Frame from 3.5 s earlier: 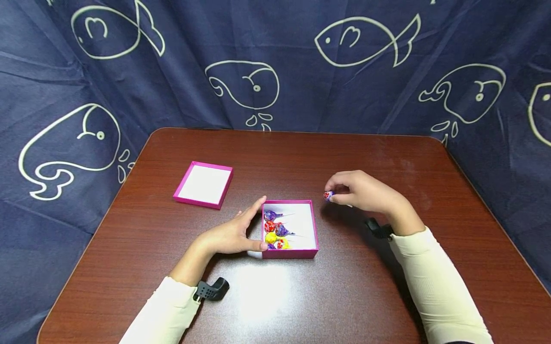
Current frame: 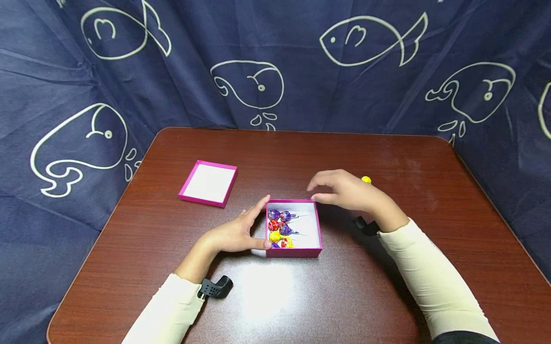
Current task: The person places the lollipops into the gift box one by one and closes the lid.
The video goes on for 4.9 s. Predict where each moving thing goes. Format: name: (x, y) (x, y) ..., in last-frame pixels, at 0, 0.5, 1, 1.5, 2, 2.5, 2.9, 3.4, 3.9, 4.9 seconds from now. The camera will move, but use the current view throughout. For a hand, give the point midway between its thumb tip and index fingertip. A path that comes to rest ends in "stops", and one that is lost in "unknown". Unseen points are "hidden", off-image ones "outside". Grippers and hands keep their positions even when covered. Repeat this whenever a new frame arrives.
yellow lollipop: (367, 180) (367, 180) (367, 180) (364, 180) (368, 173) (352, 170) (323, 182) (293, 200) (280, 228) (279, 239)
right hand: (316, 196) (356, 176) (371, 175) (369, 180) (371, 173) (356, 170) (329, 184) (299, 203) (287, 229) (285, 242)

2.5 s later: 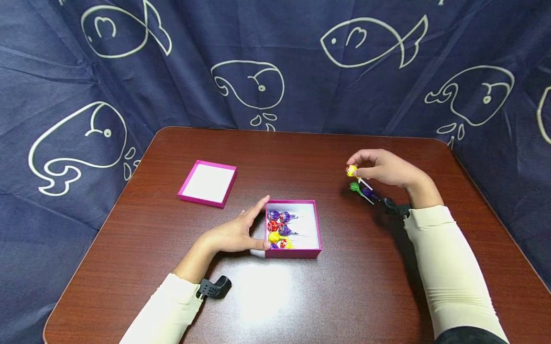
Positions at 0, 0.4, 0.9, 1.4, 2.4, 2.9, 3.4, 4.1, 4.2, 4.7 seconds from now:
yellow lollipop: (352, 171) (323, 183) (293, 201) (280, 228) (279, 240) stops
right hand: (355, 171) (329, 185) (298, 204) (286, 230) (285, 243) (288, 227) (320, 192) (352, 178) (354, 180) (357, 186)

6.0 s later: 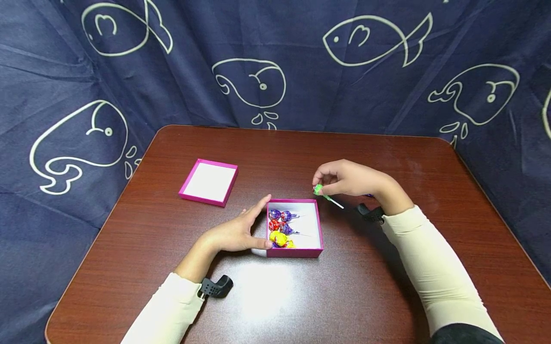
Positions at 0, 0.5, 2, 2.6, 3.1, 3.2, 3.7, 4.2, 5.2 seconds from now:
green lollipop: (319, 189) (294, 206) (280, 225) stops
purple lollipop: (370, 191) (370, 191) (370, 191) (370, 191) (370, 191) (370, 191) (368, 191) (368, 190) (334, 185)
right hand: (322, 192) (298, 210) (285, 227) (323, 195) (365, 185) (369, 185) (374, 190) (373, 190) (338, 187)

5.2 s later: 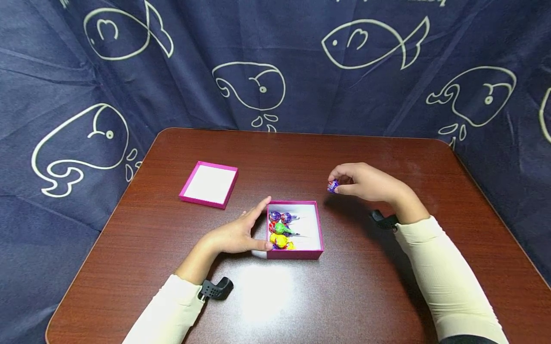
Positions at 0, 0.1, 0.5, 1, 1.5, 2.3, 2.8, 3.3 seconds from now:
purple lollipop: (333, 186) (330, 186) (316, 189) (302, 197) (289, 206) (282, 213) stops
right hand: (337, 188) (334, 188) (320, 193) (305, 201) (293, 209) (285, 215) (282, 219) (283, 220)

